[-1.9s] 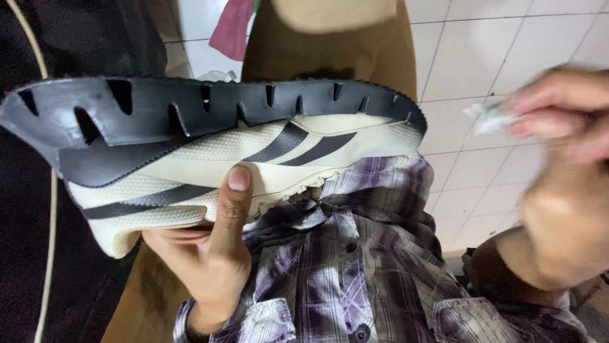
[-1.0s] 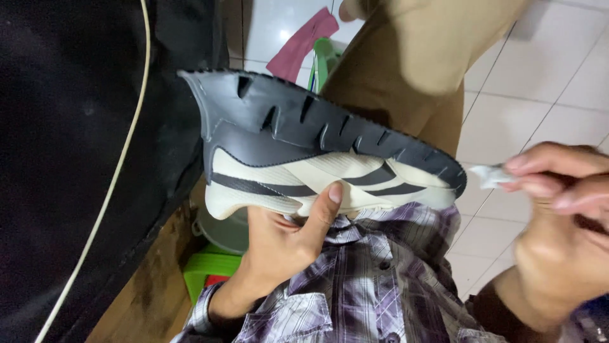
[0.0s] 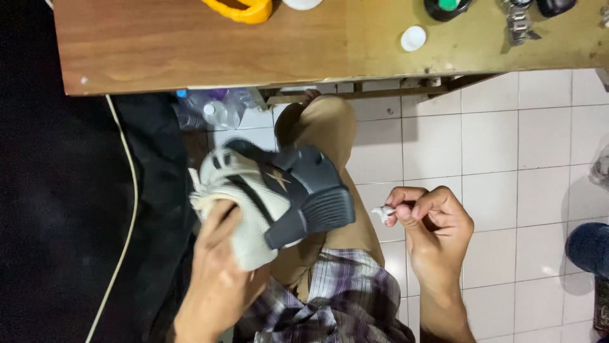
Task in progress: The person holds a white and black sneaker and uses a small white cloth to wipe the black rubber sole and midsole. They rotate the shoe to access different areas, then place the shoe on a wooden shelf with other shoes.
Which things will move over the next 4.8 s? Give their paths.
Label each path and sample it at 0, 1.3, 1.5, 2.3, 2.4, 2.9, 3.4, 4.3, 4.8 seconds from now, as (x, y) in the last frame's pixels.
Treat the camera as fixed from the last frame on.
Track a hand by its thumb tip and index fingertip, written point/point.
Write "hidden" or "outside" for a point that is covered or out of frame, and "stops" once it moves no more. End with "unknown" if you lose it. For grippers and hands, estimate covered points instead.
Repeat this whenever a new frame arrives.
white and black sneaker: (271, 200) (283, 180) (286, 181) (296, 173) (298, 173) (314, 171) (315, 175) (306, 174) (306, 172)
small white cloth on a thin metal pick: (383, 212) (356, 227) (353, 228) (351, 227) (353, 226) hidden hidden (359, 227) (378, 217)
left hand: (267, 260)/(268, 241) (311, 222)/(286, 250) (313, 221)/(288, 249) (330, 221)/(309, 252) (329, 221)/(310, 252) (348, 229)/(326, 258) (350, 233)/(327, 264) (344, 227)/(321, 261) (344, 226)/(322, 257)
right hand: (398, 208)/(412, 217) (383, 213)/(380, 232) (377, 214)/(375, 233) (358, 218)/(355, 228) (358, 220)/(357, 224) (361, 219)/(365, 210) (367, 226)/(365, 218) (358, 230)/(365, 223) (391, 220)/(377, 223)

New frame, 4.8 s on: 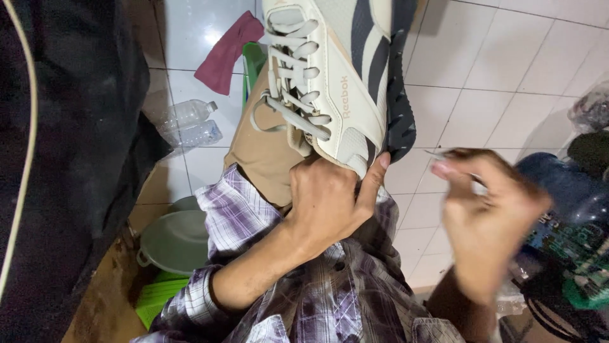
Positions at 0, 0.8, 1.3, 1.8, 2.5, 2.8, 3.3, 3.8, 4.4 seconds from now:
white and black sneaker: (343, 67) (332, 72) (333, 73) (334, 73) (330, 76) (329, 76) stops
small white cloth on a thin metal pick: (438, 159) (415, 160) (399, 157) (398, 157) (401, 161) (393, 159) (393, 158) (393, 159) (409, 170)
left hand: (387, 163)/(345, 198) (378, 160)/(332, 202) (379, 160)/(330, 200) (381, 159)/(331, 199) (382, 160)/(352, 169) (388, 167)/(344, 170) (379, 162)/(351, 162) (375, 162)/(350, 169) (373, 154)/(349, 169)
right hand: (457, 167)/(436, 167) (425, 157)/(428, 156) (449, 161)/(411, 149) (414, 153)/(408, 157) (450, 151)/(419, 160) (446, 148)/(411, 153) (405, 159)/(409, 157) (416, 168)/(429, 166) (395, 154)/(415, 179)

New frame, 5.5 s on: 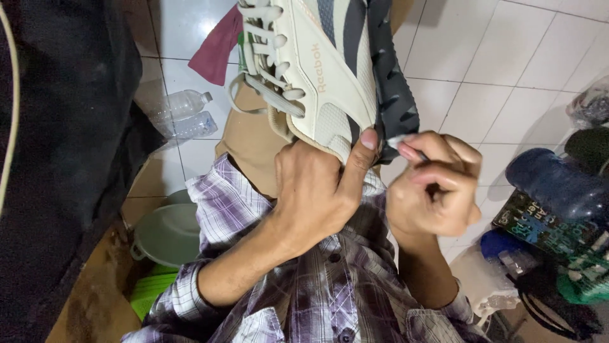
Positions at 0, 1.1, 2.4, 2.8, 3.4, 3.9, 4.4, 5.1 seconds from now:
white and black sneaker: (328, 59) (328, 59) (331, 62) (331, 61) (333, 61) (328, 61) (315, 60) (318, 60)
small white cloth on a thin metal pick: (397, 142) (406, 119) (407, 116) (410, 118) (411, 123) (409, 120) (392, 129) (397, 129)
left hand: (369, 138)/(333, 183) (367, 143)/(326, 187) (374, 145)/(336, 186) (371, 146)/(333, 186) (373, 145)/(330, 191) (371, 141)/(326, 186) (384, 136)/(333, 94) (384, 135)/(333, 94)
right hand: (440, 143)/(424, 171) (443, 110)/(449, 117) (431, 112)/(432, 127) (430, 110)/(442, 127) (457, 126)/(441, 144) (458, 128)/(454, 150) (441, 144)/(439, 185) (437, 150)/(422, 137)

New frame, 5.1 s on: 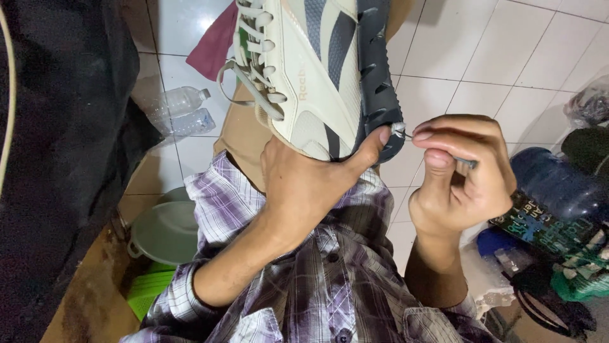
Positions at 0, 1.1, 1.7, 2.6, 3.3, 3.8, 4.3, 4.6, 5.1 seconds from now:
small white cloth on a thin metal pick: (399, 129) (397, 128) (398, 130) (401, 128) (399, 127) (435, 140) (403, 128) (388, 128) (381, 119)
left hand: (385, 135)/(333, 93) (374, 131)/(338, 121) (373, 130)/(339, 130) (376, 129)/(341, 141) (377, 131)/(345, 131) (372, 130)/(344, 123) (345, 131)/(340, 118) (338, 133)/(346, 112) (357, 136)/(348, 109)
right hand: (439, 150)/(423, 137) (436, 126)/(432, 131) (442, 145)/(427, 155) (442, 130)/(431, 141) (419, 112)/(423, 124) (448, 118)/(488, 133) (443, 121)/(437, 139) (427, 117)/(431, 132) (397, 113)/(399, 137)

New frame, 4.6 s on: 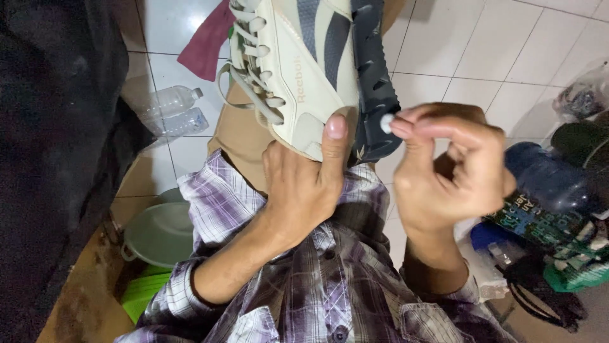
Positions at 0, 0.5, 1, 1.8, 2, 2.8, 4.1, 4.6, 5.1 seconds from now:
white and black sneaker: (314, 57) (323, 60) (325, 62) (321, 57) (324, 55) (324, 55) (326, 53) (325, 49) (320, 51)
small white cloth on a thin metal pick: (387, 123) (381, 114) (381, 115) (388, 87) (387, 89) (438, 99) (377, 84) (382, 73) (374, 75)
left hand: (338, 128)/(345, 108) (357, 132)/(346, 105) (355, 129)/(349, 108) (345, 129)/(343, 118) (350, 130)/(342, 105) (344, 128)/(334, 134) (347, 131)/(340, 112) (344, 127)/(332, 128) (341, 129)/(332, 128)
right hand: (427, 112)/(431, 126) (396, 108)/(399, 132) (402, 108)/(401, 134) (428, 73)/(412, 95) (420, 83)/(407, 111) (454, 74)/(487, 127) (402, 73)/(404, 94) (417, 83)/(418, 116) (400, 77)/(412, 122)

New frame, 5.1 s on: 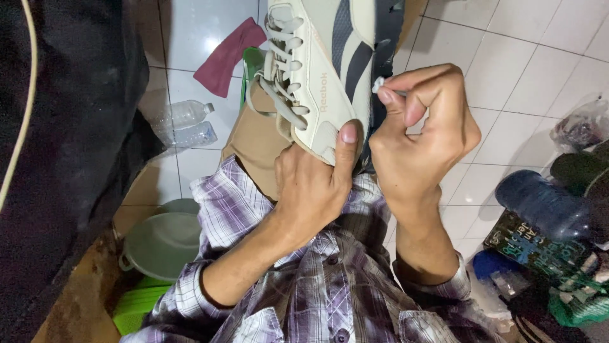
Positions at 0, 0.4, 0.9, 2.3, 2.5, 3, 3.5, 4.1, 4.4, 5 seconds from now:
white and black sneaker: (331, 65) (333, 62) (338, 65) (308, 60) (324, 69) (329, 75) (339, 77) (332, 78) (332, 82) (343, 83)
small white cloth on a thin metal pick: (379, 85) (400, 56) (386, 46) (342, 64) (365, 80) (375, 84) (386, 84) (370, 97) (377, 98) (391, 92)
left hand: (348, 133)/(339, 134) (348, 134)/(334, 131) (352, 138)/(342, 134) (335, 48)/outside (359, 74)/outside (362, 81)/outside (374, 62)/outside (359, 2)/outside (365, 21)/outside (374, 25)/outside
right hand: (401, 87)/(412, 125) (418, 48)/(440, 103) (389, 43)/(438, 20) (351, 56)/(351, 58) (395, 73)/(386, 73) (416, 81)/(395, 88) (387, 81)/(397, 66) (403, 84)/(424, 96) (424, 109)/(395, 135) (418, 87)/(431, 127)

